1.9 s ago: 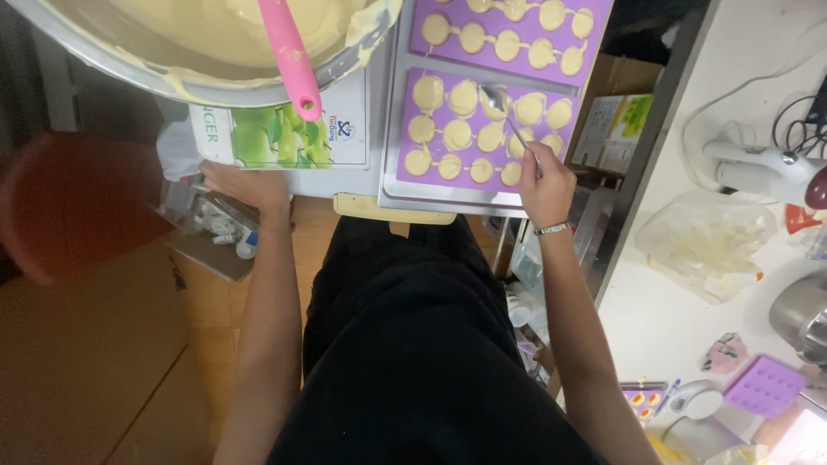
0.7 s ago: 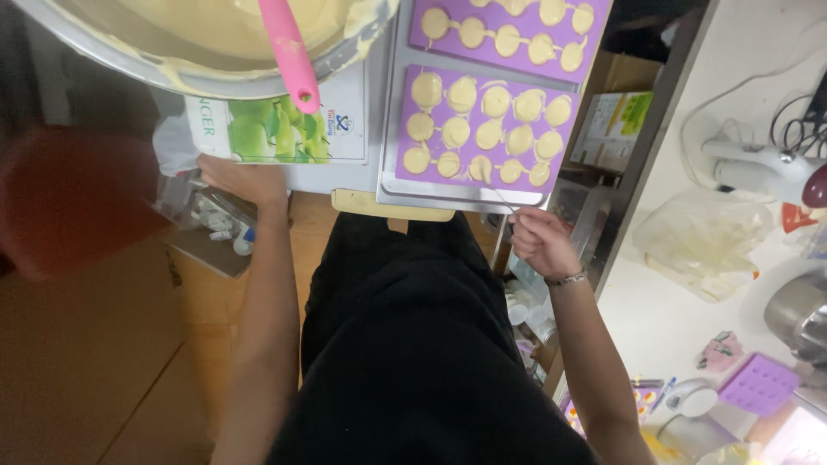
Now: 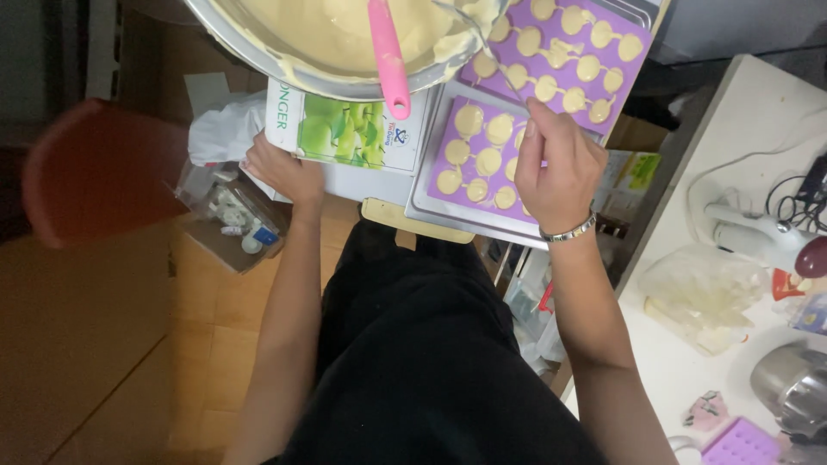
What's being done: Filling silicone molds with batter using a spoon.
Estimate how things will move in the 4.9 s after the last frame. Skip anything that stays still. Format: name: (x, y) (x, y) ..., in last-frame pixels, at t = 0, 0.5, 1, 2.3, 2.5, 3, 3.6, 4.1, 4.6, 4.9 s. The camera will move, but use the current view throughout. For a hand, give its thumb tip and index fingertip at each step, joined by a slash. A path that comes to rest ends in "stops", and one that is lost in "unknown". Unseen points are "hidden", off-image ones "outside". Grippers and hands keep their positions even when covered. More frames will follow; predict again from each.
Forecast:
metal spoon: (495, 58) (548, 126) (532, 140) (519, 149) (509, 164) (481, 183) (516, 181) (523, 172) (491, 202) (492, 193)
right hand: (533, 123)/(529, 102) (574, 173)/(577, 159) (550, 164)/(552, 162) (529, 179)/(528, 174) (530, 190)/(526, 178) (501, 203)/(498, 190) (533, 201)/(528, 189) (542, 195)/(538, 181) (511, 218)/(508, 208) (522, 209)/(509, 197)

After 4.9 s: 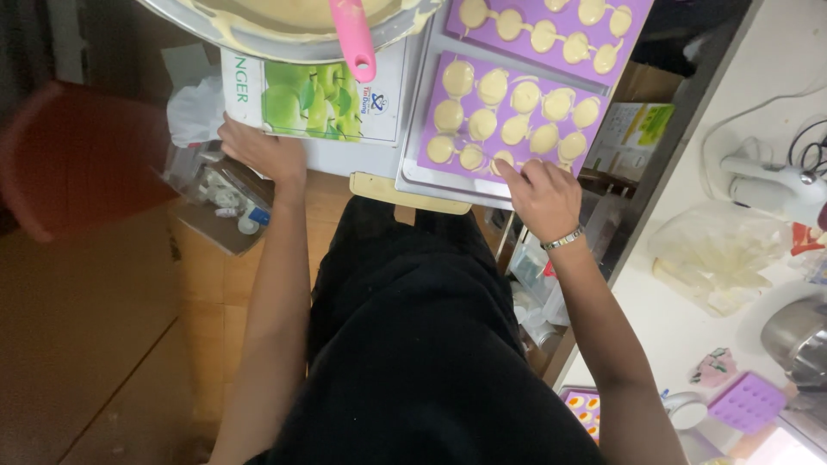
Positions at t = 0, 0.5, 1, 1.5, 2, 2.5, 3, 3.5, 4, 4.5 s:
metal spoon: (481, 159) (467, 170) (483, 170) (508, 166) (519, 162) (498, 179) (515, 181) (526, 171) (510, 171) (518, 161)
right hand: (514, 174)/(499, 162) (490, 188)/(489, 177) (506, 186)/(501, 175) (534, 181)/(535, 175) (544, 180)/(543, 174) (519, 198)/(519, 194) (535, 192)/(535, 185) (551, 188)/(549, 184) (530, 185)/(535, 180) (536, 183)/(541, 182)

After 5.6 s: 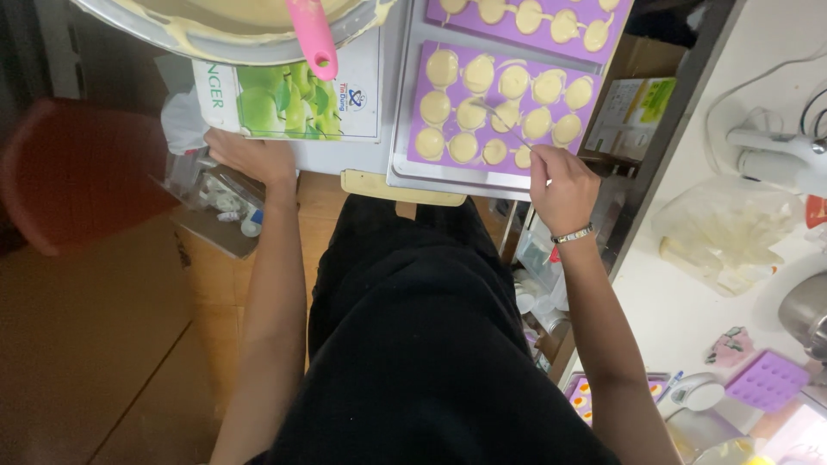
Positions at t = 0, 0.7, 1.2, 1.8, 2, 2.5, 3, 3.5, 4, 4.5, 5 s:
metal spoon: (509, 129) (508, 130) (531, 125) (518, 108) (518, 100) (556, 112) (524, 111) (498, 101) (487, 141) (479, 184) (534, 90)
right hand: (534, 154)/(537, 150) (529, 152)/(531, 150) (544, 148)/(547, 146) (537, 126)/(543, 122) (536, 124)/(540, 122) (560, 131)/(564, 132) (535, 142)/(528, 147) (507, 129)/(511, 130) (503, 164)/(505, 160) (498, 200)/(499, 195) (553, 142)/(547, 135)

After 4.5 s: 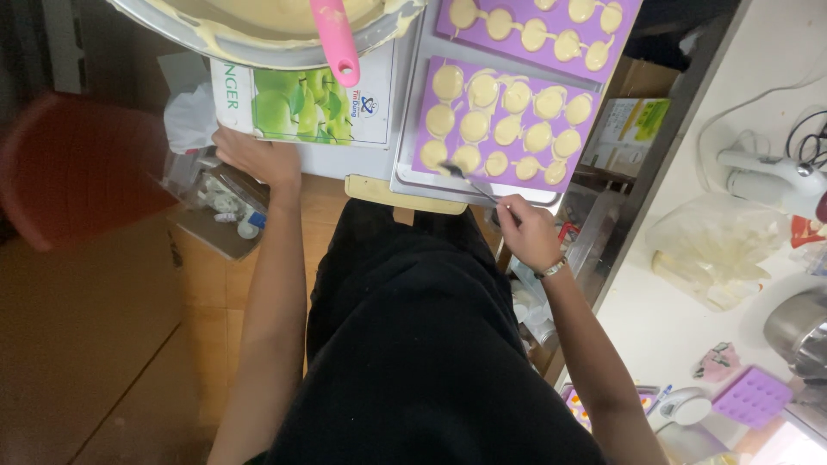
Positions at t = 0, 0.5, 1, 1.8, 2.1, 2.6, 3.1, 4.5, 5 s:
metal spoon: (482, 191) (541, 102) (464, 2) (567, 191) (548, 204) (575, 201) (573, 193) (563, 205) (559, 214)
left hand: (269, 109)/(243, 112) (271, 103)/(244, 109) (269, 107)/(236, 106) (266, 110)/(221, 123) (269, 117)/(215, 123) (262, 122)/(218, 123) (261, 119)/(210, 125) (259, 117)/(220, 116) (256, 120)/(216, 122)
right hand: (500, 208)/(501, 203) (558, 153)/(553, 146) (511, 49)/(509, 34) (574, 215)/(576, 210) (554, 223)/(558, 219) (590, 223)/(591, 217) (586, 216)/(589, 209) (575, 229)/(576, 224) (570, 238)/(573, 232)

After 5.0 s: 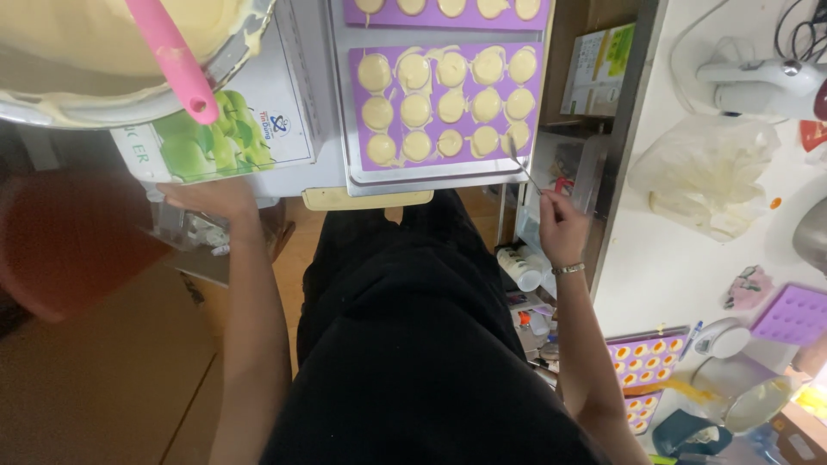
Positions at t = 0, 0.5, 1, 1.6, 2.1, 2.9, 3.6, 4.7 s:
metal spoon: (527, 176) (516, 171) (521, 172) (309, 56) (434, 58) (480, 162) (472, 165) (479, 165)
left hand: (204, 151)/(167, 163) (200, 148)/(168, 161) (207, 150)/(176, 158) (199, 148)/(178, 155) (206, 145)/(175, 153) (207, 159)/(184, 172) (203, 154)/(168, 169) (204, 152)/(186, 165)
right hand: (544, 198)/(546, 191) (529, 200)/(528, 196) (536, 198)/(522, 197) (381, 84)/(370, 68) (494, 75)/(487, 59) (501, 180)/(499, 172) (491, 185)/(490, 174) (500, 182)/(499, 173)

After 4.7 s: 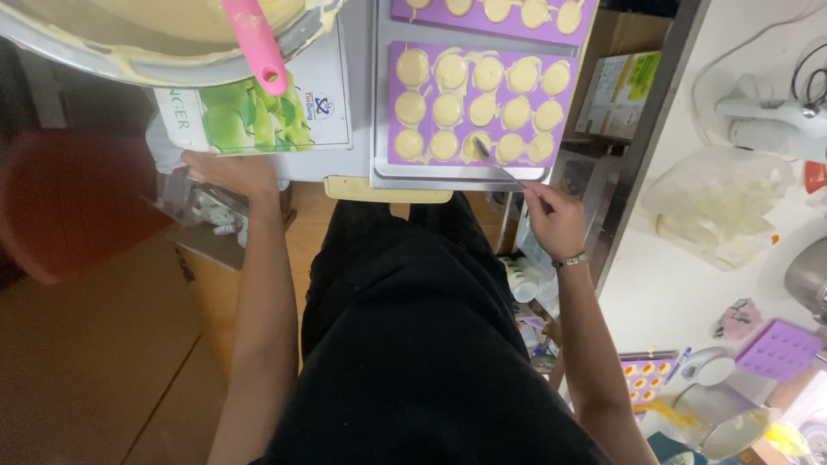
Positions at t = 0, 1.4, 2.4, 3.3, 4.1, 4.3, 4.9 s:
metal spoon: (508, 172) (382, 15) (475, 174) (420, 90) (532, 125) (521, 143) (509, 142)
right hand: (526, 191)/(527, 182) (451, 47)/(433, 31) (494, 193)/(495, 183) (467, 123)/(467, 105) (548, 151)/(550, 139) (537, 164)/(539, 153) (537, 157)/(534, 149)

